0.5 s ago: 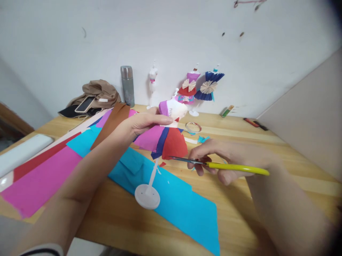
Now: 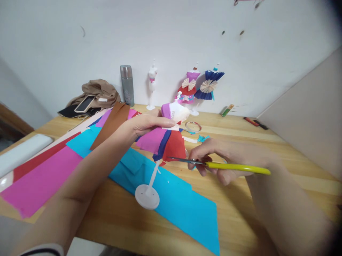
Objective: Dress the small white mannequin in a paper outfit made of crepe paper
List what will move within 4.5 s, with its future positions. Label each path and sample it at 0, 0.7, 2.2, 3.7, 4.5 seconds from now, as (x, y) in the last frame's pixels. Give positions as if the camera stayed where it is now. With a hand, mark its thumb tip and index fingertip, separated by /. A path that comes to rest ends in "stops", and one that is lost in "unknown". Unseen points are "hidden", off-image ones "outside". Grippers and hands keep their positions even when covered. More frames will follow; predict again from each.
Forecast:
small white mannequin in pink, navy and red paper dress: (166, 140) (166, 140) (167, 140) (166, 140) (161, 129)
left hand: (178, 126)/(184, 117) (178, 127)/(184, 117) (180, 128)/(183, 120) (178, 127)/(182, 119) (167, 114)/(168, 108)
right hand: (214, 189)/(193, 174) (215, 192)/(196, 173) (206, 188)/(194, 176) (211, 191)/(194, 174) (201, 186)/(192, 168)

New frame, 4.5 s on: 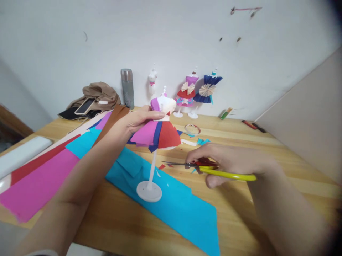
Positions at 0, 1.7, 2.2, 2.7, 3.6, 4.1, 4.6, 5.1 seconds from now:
small white mannequin in pink, navy and red paper dress: (159, 132) (161, 133) (162, 136) (163, 137) (164, 140) stops
scissors with yellow and red handles: (205, 168) (203, 159) (204, 161) (204, 163) stops
left hand: (164, 117)/(166, 112) (169, 117)/(172, 115) (172, 121)/(175, 115) (175, 123)/(176, 118) (176, 126)/(178, 119) (176, 127)/(180, 118) (176, 126)/(178, 119) (181, 127)/(181, 120)
right hand: (198, 189)/(189, 171) (190, 173)/(184, 161) unknown

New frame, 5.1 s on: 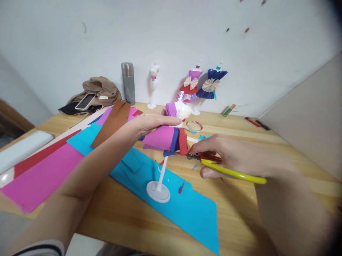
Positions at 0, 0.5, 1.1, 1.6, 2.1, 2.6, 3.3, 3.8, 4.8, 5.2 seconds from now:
small white mannequin in pink, navy and red paper dress: (169, 137) (169, 136) (170, 136) (170, 137) (169, 135) (170, 135) (171, 137) (170, 136) (160, 115) (161, 116)
scissors with yellow and red handles: (207, 161) (206, 162) (208, 161) (210, 163) (211, 163) (212, 162) (207, 162) (209, 163) (196, 152) (196, 154)
left hand: (186, 122)/(185, 116) (185, 122)/(185, 116) (184, 124)/(184, 116) (184, 123)/(184, 116) (183, 122)/(183, 116) (182, 121)/(181, 117) (187, 122)/(185, 118) (185, 123)/(183, 117) (170, 104)/(167, 101) (171, 104)/(168, 100)
right hand: (193, 180)/(209, 167) (192, 177)/(211, 166) (194, 176)/(204, 171) (200, 185)/(208, 173) (200, 184)/(212, 171) (202, 182)/(207, 171) (195, 181)/(205, 171) (200, 187)/(205, 172) (198, 152)/(192, 154) (200, 154)/(194, 151)

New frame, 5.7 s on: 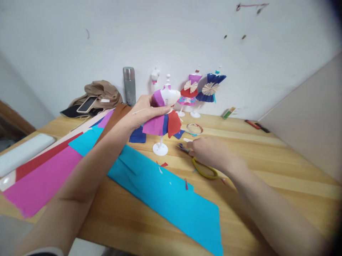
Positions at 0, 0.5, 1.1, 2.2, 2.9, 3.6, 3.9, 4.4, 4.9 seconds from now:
left hand: (174, 108)/(172, 103) (175, 110)/(175, 105) (179, 114)/(176, 110) (173, 122)/(177, 112) (170, 127)/(179, 110) (169, 121)/(175, 109) (170, 121)/(177, 110) (170, 121)/(176, 111) (167, 120)/(174, 110)
right hand: (191, 151)/(189, 156) (182, 140)/(181, 145) (171, 139)/(173, 148) (173, 138)/(179, 149) (167, 136)/(172, 149) (169, 138)/(172, 150) (173, 137)/(179, 149) (168, 138)/(176, 152) (161, 173)/(174, 172)

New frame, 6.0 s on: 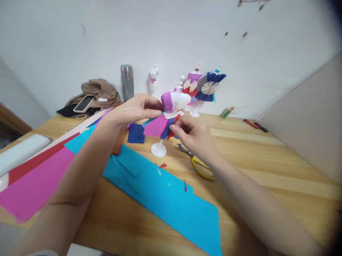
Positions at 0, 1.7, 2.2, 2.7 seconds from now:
left hand: (165, 115)/(171, 112) (166, 116)/(169, 119) unknown

